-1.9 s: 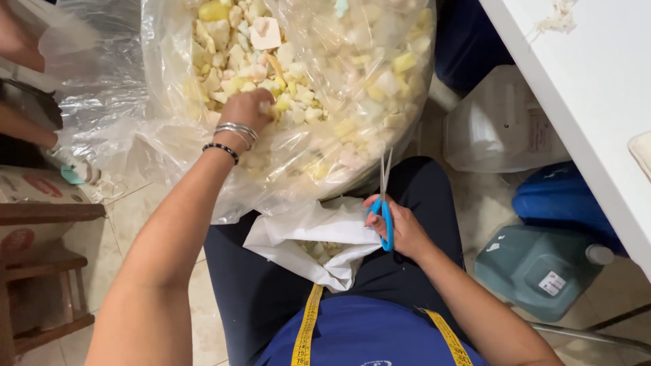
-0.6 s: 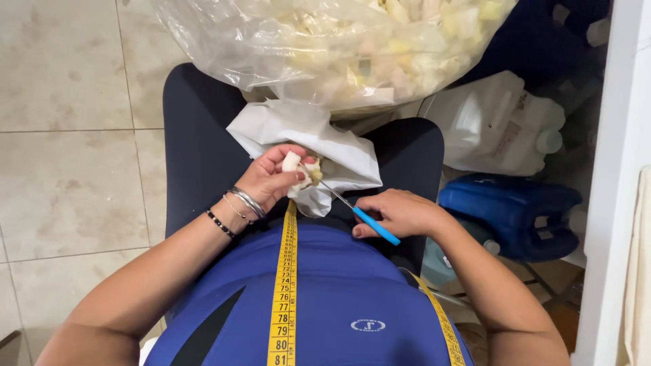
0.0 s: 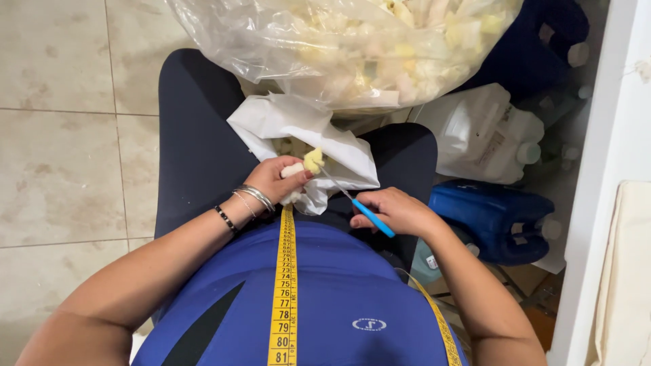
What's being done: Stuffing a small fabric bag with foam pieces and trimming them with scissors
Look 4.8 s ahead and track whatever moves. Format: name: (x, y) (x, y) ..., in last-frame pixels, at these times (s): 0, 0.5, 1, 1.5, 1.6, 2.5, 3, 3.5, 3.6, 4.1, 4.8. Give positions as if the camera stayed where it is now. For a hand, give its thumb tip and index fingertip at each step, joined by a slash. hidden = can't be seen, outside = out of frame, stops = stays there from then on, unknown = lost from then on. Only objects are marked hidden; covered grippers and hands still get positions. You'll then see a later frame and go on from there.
blue-handled scissors: (356, 203) (337, 203) (346, 199) (351, 202) (350, 202) (344, 205) (349, 197) (362, 197) (361, 198) (349, 207) (341, 204)
handful of white and yellow foam scraps: (304, 166) (300, 172) (294, 165) (290, 163) (291, 165) (308, 168) (301, 159) hidden hidden hidden hidden
small pale pink foam scrap: hidden hidden hidden hidden hidden hidden hidden (263, 215) (268, 205) (291, 162) (305, 171)
left hand: (312, 176)/(308, 169) (310, 183)/(308, 181) (312, 174)/(305, 168) (299, 170)/(298, 154) (304, 175)/(301, 155) (302, 175)/(304, 177) (304, 164)/(299, 160) (271, 218)/(283, 203) (268, 214)/(276, 208) (303, 168)/(298, 156) (304, 173)/(295, 153)
right hand: (347, 224)/(359, 220) (326, 223)/(340, 216) (335, 215)/(348, 213) (341, 221)/(355, 216) (341, 224)/(355, 218) (335, 224)/(348, 218) (339, 213)/(352, 214) (352, 214)/(362, 212) (350, 216)/(361, 212) (340, 223)/(354, 222) (332, 218)/(346, 217)

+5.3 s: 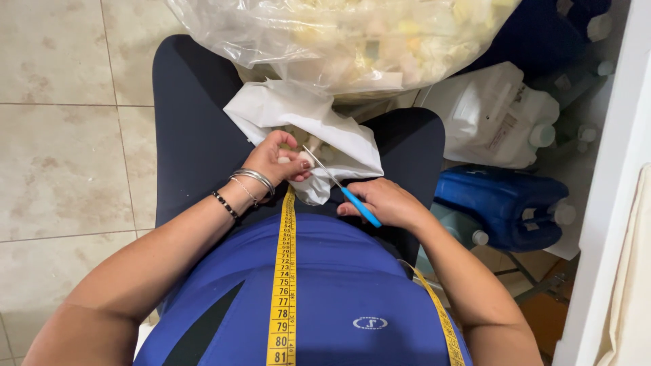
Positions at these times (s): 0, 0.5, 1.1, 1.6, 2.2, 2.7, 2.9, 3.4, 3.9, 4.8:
blue-handled scissors: (345, 191) (360, 191) (414, 167) (420, 150) (421, 146) (419, 146) (418, 146) (415, 147) (404, 166) (368, 189)
handful of cream foam chunks: hidden hidden hidden hidden hidden hidden hidden outside (303, 120) (289, 144)
left hand: (307, 166)/(297, 146) (305, 153)/(300, 129) (313, 161)/(321, 142) outside (362, 13)/outside (377, 26)/outside (380, 27)/outside outside (325, 125)/(321, 99) (309, 158)/(299, 130)
right hand: (335, 207)/(350, 208) (350, 210)/(362, 209) (407, 184)/(385, 165) (417, 159)/(393, 147) (419, 154)/(394, 144) (416, 154)/(393, 145) (415, 155)/(392, 145) (408, 158)/(388, 149) (396, 183)/(380, 173) (356, 208)/(367, 205)

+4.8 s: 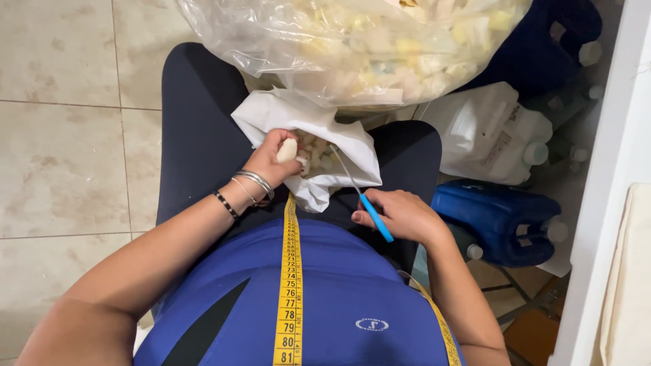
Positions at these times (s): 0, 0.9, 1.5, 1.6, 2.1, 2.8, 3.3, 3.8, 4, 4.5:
blue-handled scissors: (363, 197) (341, 192) (337, 201) (339, 199) (339, 198) (339, 198) (338, 195) (365, 203) (393, 185) (398, 179)
handful of cream foam chunks: (289, 151) (300, 157) (309, 168) (307, 166) (298, 150) (303, 165) (304, 166) (301, 159) hidden hidden
left hand: (308, 166)/(299, 139) (307, 161)/(307, 155) (312, 169)/(311, 175) (312, 165)/(311, 169) (298, 152)/(302, 147) (300, 159)/(297, 159) (302, 162)/(300, 161) (300, 149)/(297, 143) (304, 159)/(299, 139) outside
right hand: (351, 215)/(362, 213) (331, 213)/(346, 208) (328, 218)/(334, 215) (328, 214)/(339, 214) (331, 216)/(336, 210) (332, 217)/(341, 208) (328, 209)/(341, 209) (354, 218)/(358, 211) (376, 201)/(376, 184) (387, 188)/(380, 175)

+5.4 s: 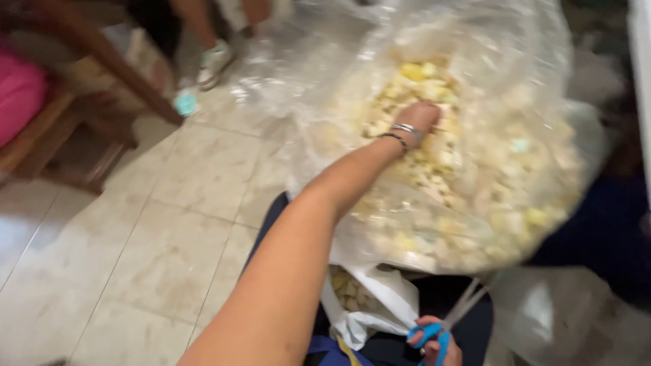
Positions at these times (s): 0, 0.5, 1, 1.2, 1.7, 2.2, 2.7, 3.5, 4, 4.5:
blue-handled scissors: (444, 329) (437, 333) (430, 337) (406, 361) outside (382, 359) (386, 360) (382, 357) stops
flat square beige foam piece: (418, 183) (404, 230) (355, 287) (350, 293) (352, 305) (358, 318) (356, 316) (355, 316) (353, 305) (358, 324)
left hand: (436, 124)/(435, 123) (389, 236)/(399, 215) (355, 305)/(360, 290) (355, 302)/(358, 297) (356, 309)/(355, 301) (360, 322)/(362, 310) (359, 319)/(361, 305) (362, 316)/(363, 313) (358, 311)/(358, 304) (365, 330)/(362, 325)

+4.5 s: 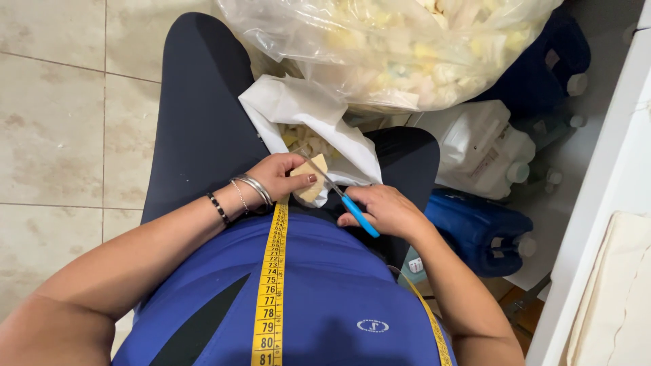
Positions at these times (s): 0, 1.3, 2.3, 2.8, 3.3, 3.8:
blue-handled scissors: (345, 199) (352, 200) (345, 200) (348, 202) (356, 196) (360, 200)
flat square beige foam piece: (310, 177) (307, 164) (310, 172) (315, 166) (313, 163) (309, 156)
left hand: (318, 182)/(313, 177) (313, 170)/(313, 157) (318, 179)/(313, 168) (317, 172)/(318, 166) (314, 169)/(313, 156) (304, 159)/(304, 147)
right hand: (335, 222)/(351, 211) (340, 218)/(351, 213) (334, 218)/(349, 211) (337, 225)/(350, 210) (343, 213)/(358, 209) (350, 217)/(357, 216)

